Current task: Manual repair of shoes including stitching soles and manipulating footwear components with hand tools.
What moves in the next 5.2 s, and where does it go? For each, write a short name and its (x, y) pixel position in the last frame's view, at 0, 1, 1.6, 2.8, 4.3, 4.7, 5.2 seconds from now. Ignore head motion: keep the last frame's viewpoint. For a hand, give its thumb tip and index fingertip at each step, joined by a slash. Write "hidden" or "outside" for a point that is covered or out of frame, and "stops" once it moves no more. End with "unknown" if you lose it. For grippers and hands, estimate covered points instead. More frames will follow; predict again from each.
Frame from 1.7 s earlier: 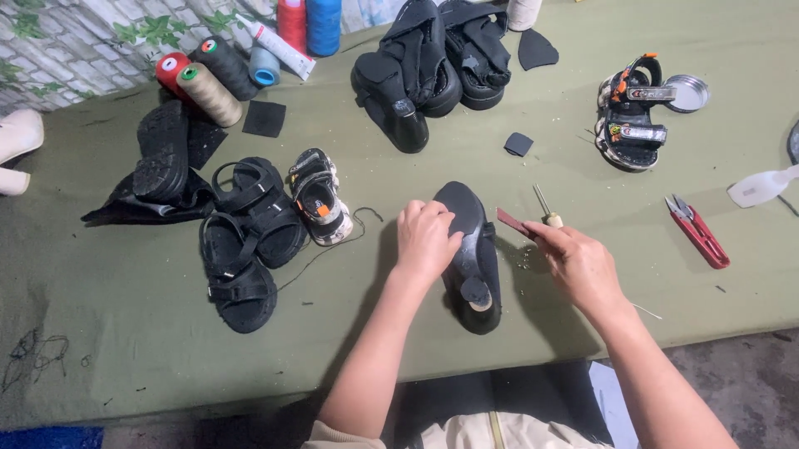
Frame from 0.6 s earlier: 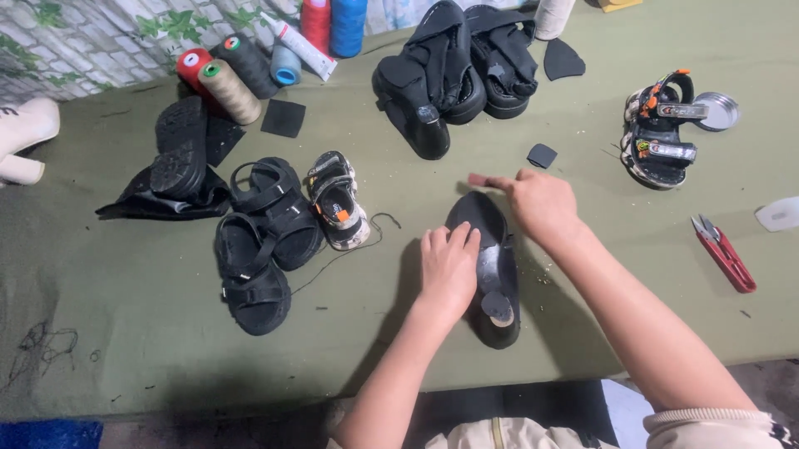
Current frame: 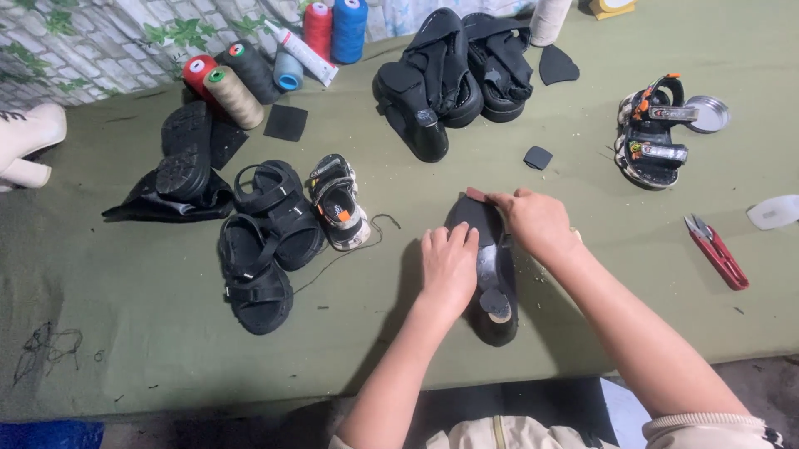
reddish-brown sanding stick: (503, 208) (523, 220) (484, 212) (520, 219) (505, 243) (502, 251) (519, 244)
left hand: (462, 252)/(474, 233) (461, 241)/(474, 232) (474, 258)/(481, 248) (470, 258)/(479, 248) (460, 212)/(475, 212) (458, 214)/(476, 211) (453, 218)/(475, 209)
right hand: (505, 206)/(494, 200) (534, 226)/(520, 212) (488, 212)/(470, 211) (527, 220)/(512, 212) (517, 244)/(499, 239) (516, 250)/(494, 249) (530, 251)/(504, 244)

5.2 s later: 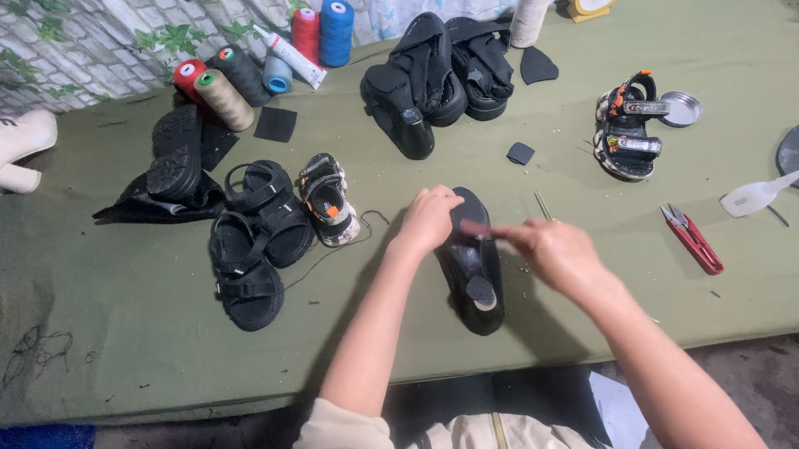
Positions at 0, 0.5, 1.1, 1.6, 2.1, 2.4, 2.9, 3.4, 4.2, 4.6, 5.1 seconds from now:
reddish-brown sanding stick: (502, 234) (484, 209) (491, 203) (510, 243) (526, 235) (516, 254) (514, 261) (499, 263) (474, 245) (491, 248) (535, 269)
left hand: (439, 212)/(460, 203) (446, 251)/(462, 236) (448, 249)/(464, 237) (446, 251)/(462, 238) (441, 254)/(462, 235) (440, 255)/(463, 235) (442, 254)/(463, 235) (442, 221)/(463, 227) (442, 219)/(463, 228) (444, 216)/(462, 224) (444, 222)/(467, 222)
right hand: (512, 240)/(487, 235) (490, 211)/(474, 209) (490, 201)/(477, 197) (516, 243)/(502, 232) (529, 240)/(513, 226) (516, 256)/(503, 242) (515, 265)/(501, 257) (519, 270)/(496, 262) (486, 246)/(464, 245) (509, 248)/(490, 248) (548, 278)/(532, 257)

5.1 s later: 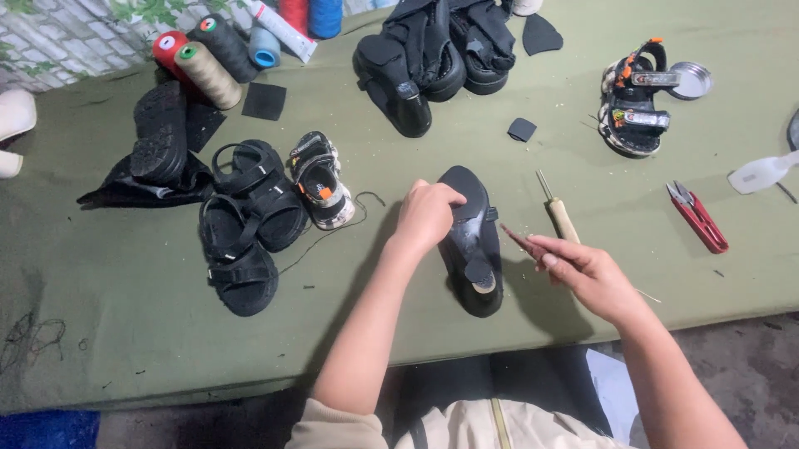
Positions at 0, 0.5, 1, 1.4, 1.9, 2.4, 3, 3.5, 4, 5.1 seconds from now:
reddish-brown sanding stick: (533, 251) (607, 207) (579, 218) stops
left hand: (440, 202)/(464, 203) (433, 254)/(433, 223) (450, 219)/(460, 196) (449, 213)/(462, 198) (443, 217)/(458, 201) (439, 291)/(432, 265) (476, 293)/(472, 264) (476, 294)/(472, 257) (479, 294)/(478, 263) (485, 302)/(487, 280)
right hand: (546, 259)/(530, 238) (616, 226)/(607, 195) (571, 244)/(569, 216) (570, 257)/(566, 231) (558, 265)/(549, 240) (493, 308)/(496, 267) (489, 311)/(495, 267) (485, 316)/(488, 255) (490, 326)/(488, 263) (556, 233)/(566, 206)

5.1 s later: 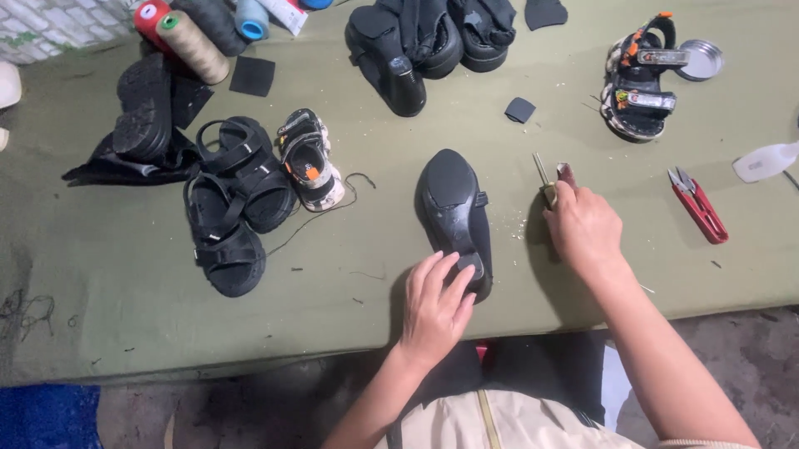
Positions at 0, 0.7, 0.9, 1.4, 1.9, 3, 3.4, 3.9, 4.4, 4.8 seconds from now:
wooden-handled awl: (551, 197) (527, 229) (510, 230) (499, 230) (485, 235) (511, 239) (465, 275) (486, 258) (544, 247) (551, 250)
left hand: (471, 291)/(473, 268) (462, 291)/(471, 280) (463, 291)/(470, 276) (465, 292)/(469, 276) (467, 294)/(469, 275) (468, 297)/(468, 274) (452, 292)/(451, 280) (453, 291)/(453, 276) (479, 282)/(465, 253) (464, 277)/(449, 249)
right hand: (551, 221)/(562, 192) (513, 252)/(516, 220) (503, 237)/(502, 230) (493, 239)/(499, 218) (479, 242)/(481, 221) (501, 247)/(509, 210) (461, 279)/(461, 268) (478, 262)/(480, 246) (531, 253)/(545, 224) (538, 254)/(554, 224)

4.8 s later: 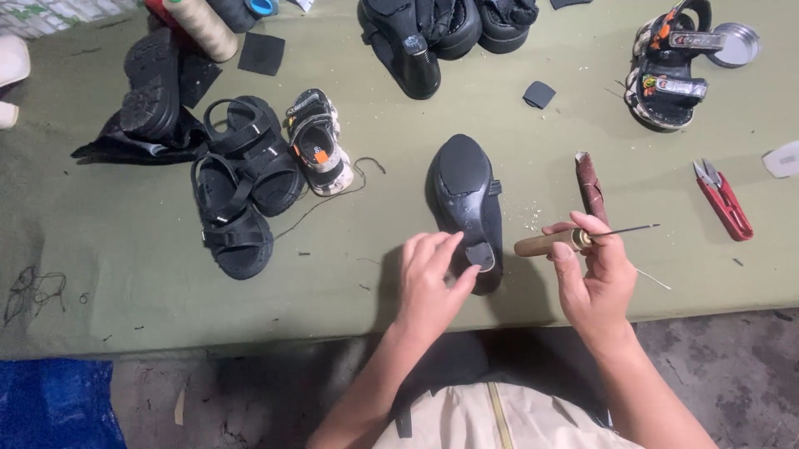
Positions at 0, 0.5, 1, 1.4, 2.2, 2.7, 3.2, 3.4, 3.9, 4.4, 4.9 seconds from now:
wooden-handled awl: (572, 239) (572, 242) (574, 244) (575, 241) (560, 247) (550, 248) (545, 248) (534, 248) (513, 242) (506, 242) (541, 231)
left hand: (475, 265)/(461, 236) (489, 279)/(475, 245) (488, 272)/(480, 242) (491, 275)/(485, 243) (493, 274)/(481, 244) (487, 274)/(476, 241) (486, 283)/(475, 259) (487, 286)/(484, 268) stops
right hand: (555, 244)/(574, 213) (555, 250)/(573, 217) (557, 250)/(576, 219) (557, 247)/(576, 217) (543, 253)/(558, 222) (536, 255)/(549, 224) (531, 254)/(540, 226) (525, 251)/(530, 227) (498, 249)/(503, 228) (489, 247)/(489, 226) (530, 231)/(532, 210)

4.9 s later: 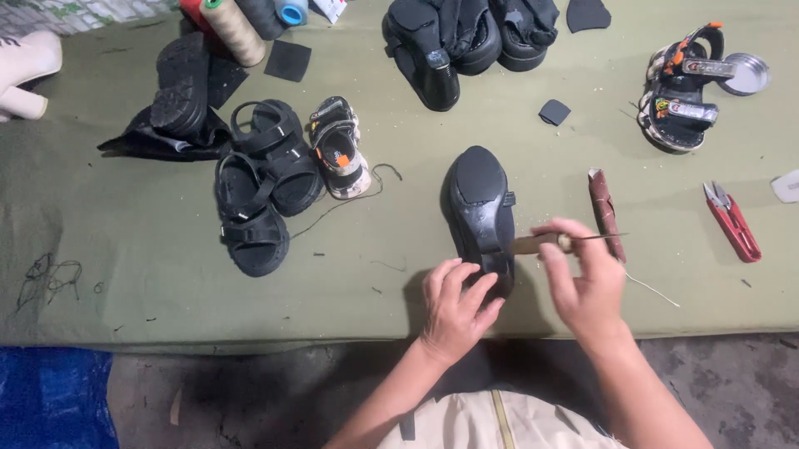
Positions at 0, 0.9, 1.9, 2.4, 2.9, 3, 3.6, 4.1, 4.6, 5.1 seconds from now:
black high-heeled shoe: (481, 221) (481, 214) (432, 151) (362, 52) (360, 57) (360, 56) (359, 50) (365, 55) stops
wooden-handled awl: (557, 242) (544, 279) (548, 258) (568, 250) (580, 231) (577, 228) (613, 226) (670, 206) (664, 198) (671, 208)
small black rubber heel tip: (494, 266) (491, 263) (417, 199) (363, 82) (367, 70) stops
left hand: (501, 298)/(495, 277) (514, 281)/(461, 230) (436, 204)/(401, 170) (385, 87)/(347, 72) (382, 75)/(349, 64) (385, 78)/(351, 65) (385, 84)/(328, 71) (426, 92)/(355, 71) (436, 212)/(386, 170) (416, 240)/(381, 201)
right hand: (545, 241)/(549, 221) (531, 242)/(519, 263) (540, 221)/(523, 241) (561, 217)/(554, 239) (577, 202)/(563, 229) (574, 200)/(561, 221) (618, 197)/(594, 200) (664, 220)/(667, 191) (661, 216)/(662, 185) (570, 210)/(574, 177)

